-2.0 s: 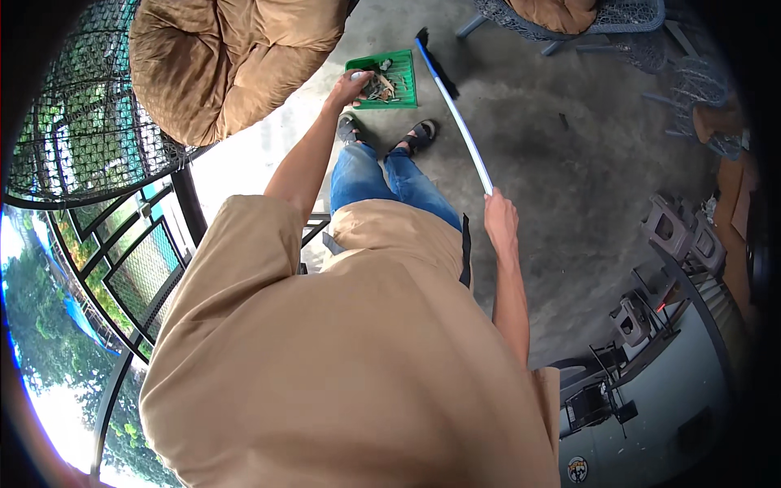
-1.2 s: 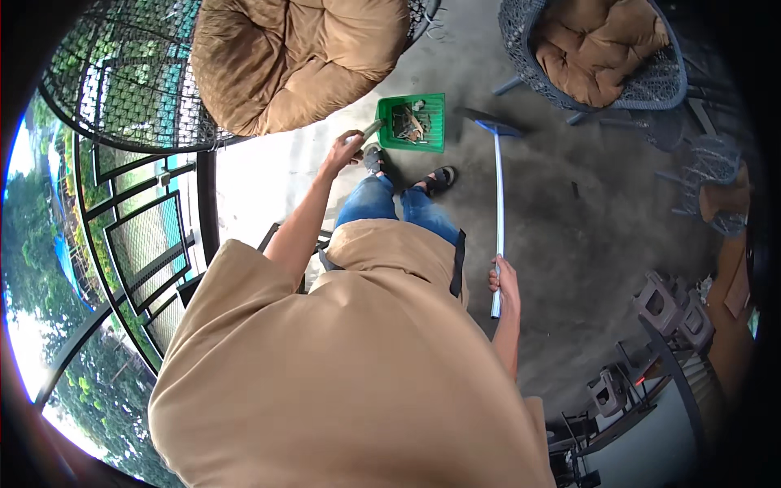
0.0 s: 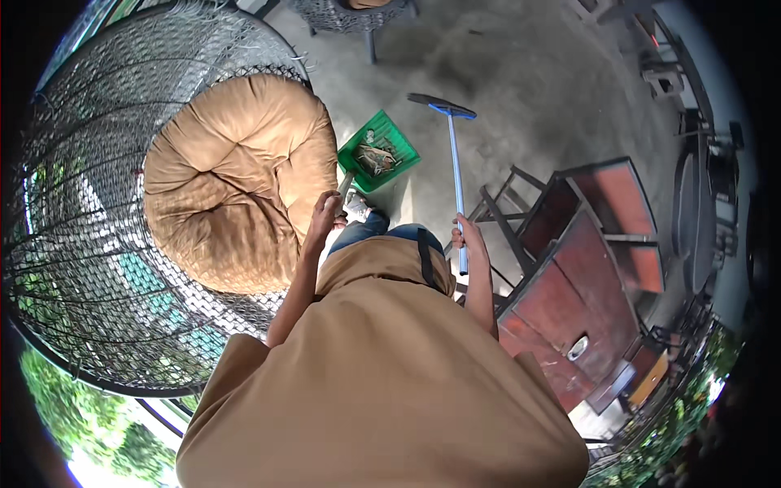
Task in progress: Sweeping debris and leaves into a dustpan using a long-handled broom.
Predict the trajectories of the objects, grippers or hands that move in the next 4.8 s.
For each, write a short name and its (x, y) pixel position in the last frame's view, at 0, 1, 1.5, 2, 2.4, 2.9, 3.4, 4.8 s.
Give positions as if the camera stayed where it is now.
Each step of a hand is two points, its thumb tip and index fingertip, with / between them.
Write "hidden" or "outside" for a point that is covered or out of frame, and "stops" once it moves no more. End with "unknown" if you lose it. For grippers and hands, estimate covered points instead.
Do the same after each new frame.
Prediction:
green long-handled dustpan: (377, 152) (371, 296) (337, 330) (309, 349) (260, 365) (249, 375) (292, 366) (374, 385)
blue long-handled broom: (455, 168) (413, 294) (403, 313) (377, 334) (309, 340) (322, 343) (386, 388) (451, 414)
left hand: (336, 198)/(340, 197) (312, 330)/(317, 322) (301, 371)/(305, 363) (277, 394)/(281, 386) (257, 416)/(260, 408) (245, 418)/(247, 411) (250, 405)/(254, 397) (309, 413)/(313, 407)
right hand: (458, 216)/(455, 223) (404, 326)/(401, 329) (403, 343)/(398, 347) (388, 363)/(388, 366) (336, 361)/(341, 364) (362, 381)/(367, 383) (396, 431)/(397, 433) (438, 428)/(431, 427)

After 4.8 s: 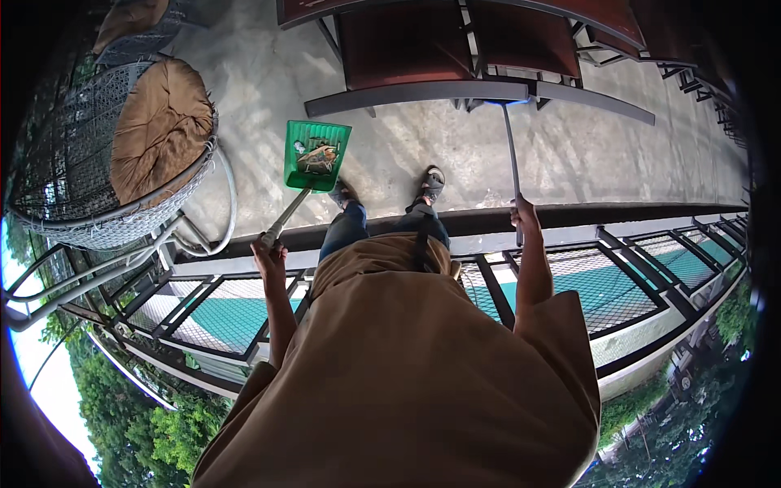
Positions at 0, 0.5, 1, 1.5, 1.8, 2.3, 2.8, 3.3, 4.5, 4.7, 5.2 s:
green long-handled dustpan: (316, 156) (344, 159) (343, 156) (334, 161) (331, 169) (345, 165) (366, 159) (368, 155) (370, 154) (367, 154) (352, 158)
blue long-handled broom: (512, 156) (520, 152) (494, 195) (504, 172) (485, 197) (508, 205) (522, 176) (469, 177) (441, 165) (451, 153) (405, 171)
left hand: (255, 243)/(264, 237) (271, 236)/(282, 230) (274, 228)/(285, 222) (273, 233)/(283, 227) (276, 234)/(286, 229) (298, 207)/(306, 205) (333, 178)/(337, 178) (347, 164)/(347, 166) (347, 166)/(347, 169) (348, 165)/(347, 167) (356, 163)/(353, 164)
right hand: (518, 192)/(511, 202) (525, 185)/(516, 194) (492, 240)/(485, 249) (505, 205)/(495, 214) (481, 243)/(473, 251) (519, 262)/(514, 271) (541, 224)/(546, 227) (501, 233)/(507, 235) (500, 220)/(507, 219) (498, 211)/(506, 211) (466, 234)/(476, 235)

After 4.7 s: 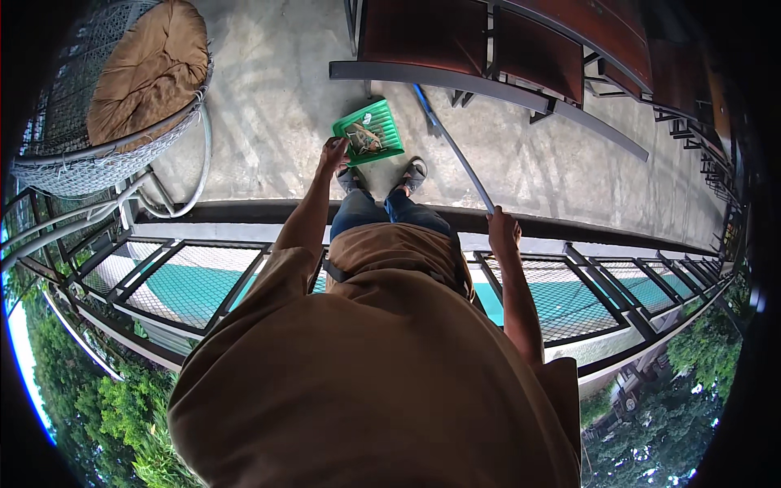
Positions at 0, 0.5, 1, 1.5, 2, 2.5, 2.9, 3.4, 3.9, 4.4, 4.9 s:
green long-handled dustpan: (369, 133) (353, 133) (356, 135) (368, 139) (396, 138) (437, 133) (462, 131) (502, 146) (536, 166) (543, 169) (547, 178)
blue long-handled broom: (455, 150) (406, 157) (423, 167) (459, 193) (543, 223) (581, 214) (601, 184) (612, 153) (615, 156) (616, 171) (605, 170)
left hand: (347, 139)/(345, 142) (357, 140)/(352, 140) (360, 140)/(355, 141) (339, 145)/(340, 147) (312, 165)/(320, 166) (362, 163)/(367, 167) (401, 173)/(407, 178) (463, 207)/(472, 209) (522, 249)/(522, 244) (520, 249)/(517, 245) (525, 255)/(520, 248)
right hand: (489, 215)/(496, 217) (456, 231)/(465, 234) (451, 231)/(460, 233) (465, 268)/(459, 277) (521, 243)/(510, 252) (565, 230)/(559, 237) (592, 211)/(584, 215) (610, 179)/(605, 186) (615, 189)/(611, 197) (619, 207)/(616, 216) (606, 201)/(602, 210)

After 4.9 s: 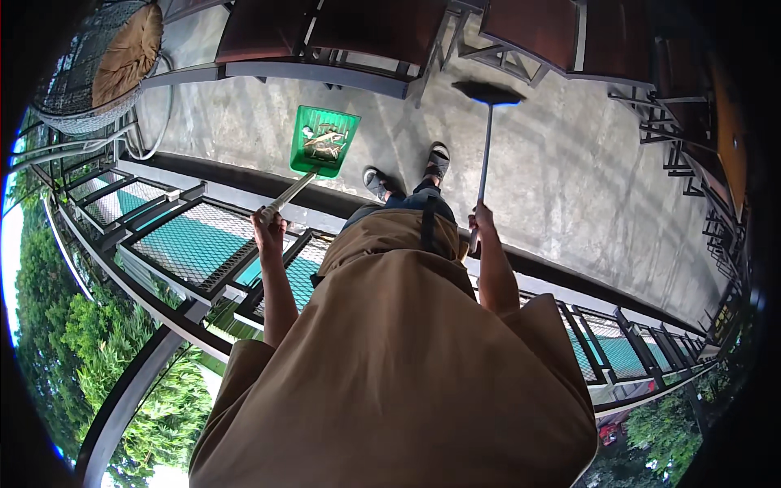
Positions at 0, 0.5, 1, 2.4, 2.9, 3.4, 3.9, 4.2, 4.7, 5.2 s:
green long-handled dustpan: (323, 142) (330, 145) (350, 135) (374, 127) (346, 137) (286, 184) (284, 182) (291, 180) (296, 185) (305, 161)
blue long-handled broom: (486, 155) (493, 153) (483, 170) (473, 156) (482, 189) (426, 172) (392, 148) (392, 121) (407, 160) (433, 193)
left hand: (257, 212)/(264, 207) (264, 207)/(273, 204) (285, 189)/(293, 187) (357, 132)/(358, 134) (299, 183)/(306, 181) (278, 230)/(284, 225) (269, 240)/(276, 236) (270, 247)/(277, 242) (274, 238)/(280, 233) (274, 200)/(281, 196)
right hand: (480, 197)/(474, 210) (491, 198)/(482, 210) (473, 228)/(467, 236) (513, 230)/(518, 238) (520, 243)/(517, 260) (469, 207)/(473, 223) (448, 185)/(459, 197) (440, 147)/(451, 159) (454, 194)/(460, 209) (499, 259)/(510, 262)

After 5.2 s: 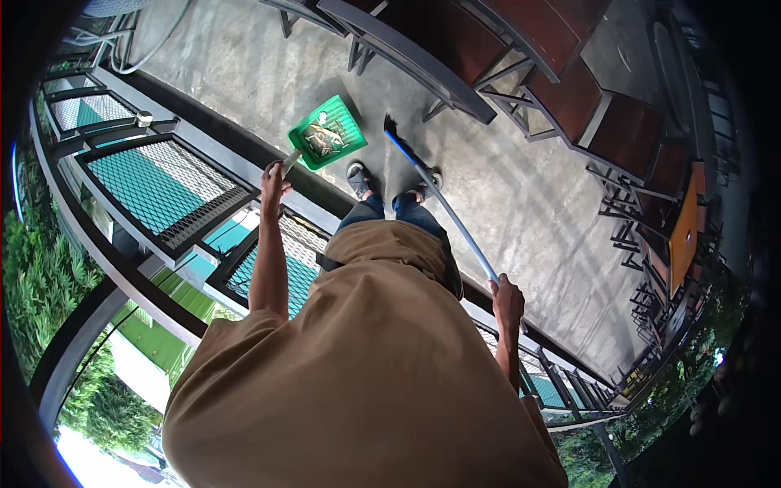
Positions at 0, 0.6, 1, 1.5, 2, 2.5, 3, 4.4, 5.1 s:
green long-handled dustpan: (326, 134) (360, 124) (376, 125) (350, 133) (347, 134) (357, 127) (369, 123) (368, 128) (406, 149)
blue long-handled broom: (447, 209) (449, 195) (451, 199) (445, 156) (413, 157) (436, 152) (429, 155) (443, 180) (488, 263)
left hand: (278, 164)/(283, 162) (325, 139)/(326, 140) (328, 141)/(330, 143) (320, 148)/(324, 150) (331, 136)/(332, 136) (345, 124)/(342, 125) (361, 120)/(357, 123) (337, 130)/(338, 132) (340, 161)/(343, 162)
right hand: (494, 281)/(501, 286) (511, 278)/(518, 284) (515, 286)/(523, 290) (481, 228)/(489, 231) (455, 227)/(461, 232) (463, 206)/(467, 208) (463, 227)/(467, 233) (488, 272)/(494, 277) (470, 312)/(463, 323)

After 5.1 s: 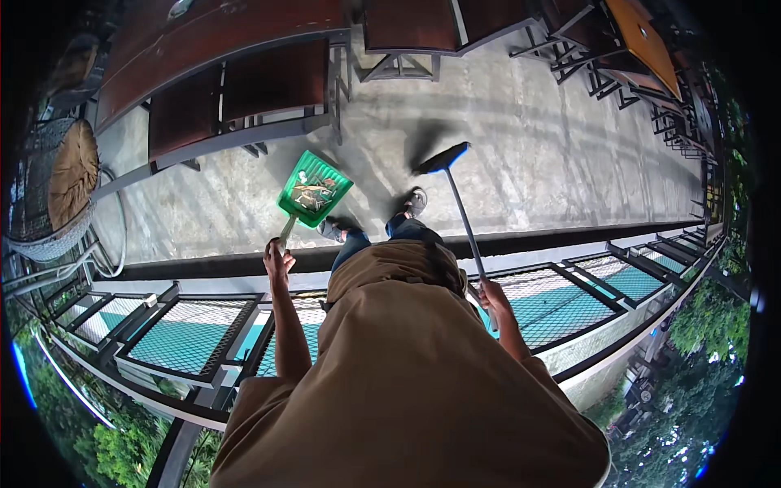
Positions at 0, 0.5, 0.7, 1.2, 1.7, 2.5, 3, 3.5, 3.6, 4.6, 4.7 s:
green long-handled dustpan: (314, 190) (405, 160) (444, 144) (511, 116) (522, 93) (547, 91) (551, 128) (549, 170) (556, 169) (581, 165) (581, 165)
blue long-handled broom: (465, 220) (509, 208) (523, 209) (532, 225) (549, 175) (570, 126) (580, 128) (592, 164) (593, 164) (607, 169) (606, 172)
left hand: (272, 242)/(278, 239) (325, 210)/(333, 211) (363, 175)/(368, 178) (449, 110)/(446, 113) (478, 87)/(476, 90) (540, 131)/(535, 134) (548, 196)/(546, 194) (557, 236)/(552, 232) (559, 235)/(554, 232) (585, 220)/(579, 218) (580, 211)/(576, 212)
right hand: (482, 275)/(482, 289) (495, 256)/(492, 269) (505, 253)/(498, 264) (516, 246)/(508, 252) (544, 226)/(538, 237) (575, 160)/(573, 174) (596, 166)/(596, 177) (608, 200)/(610, 205) (605, 201)/(609, 205) (630, 209)/(626, 212) (633, 208)/(632, 213)

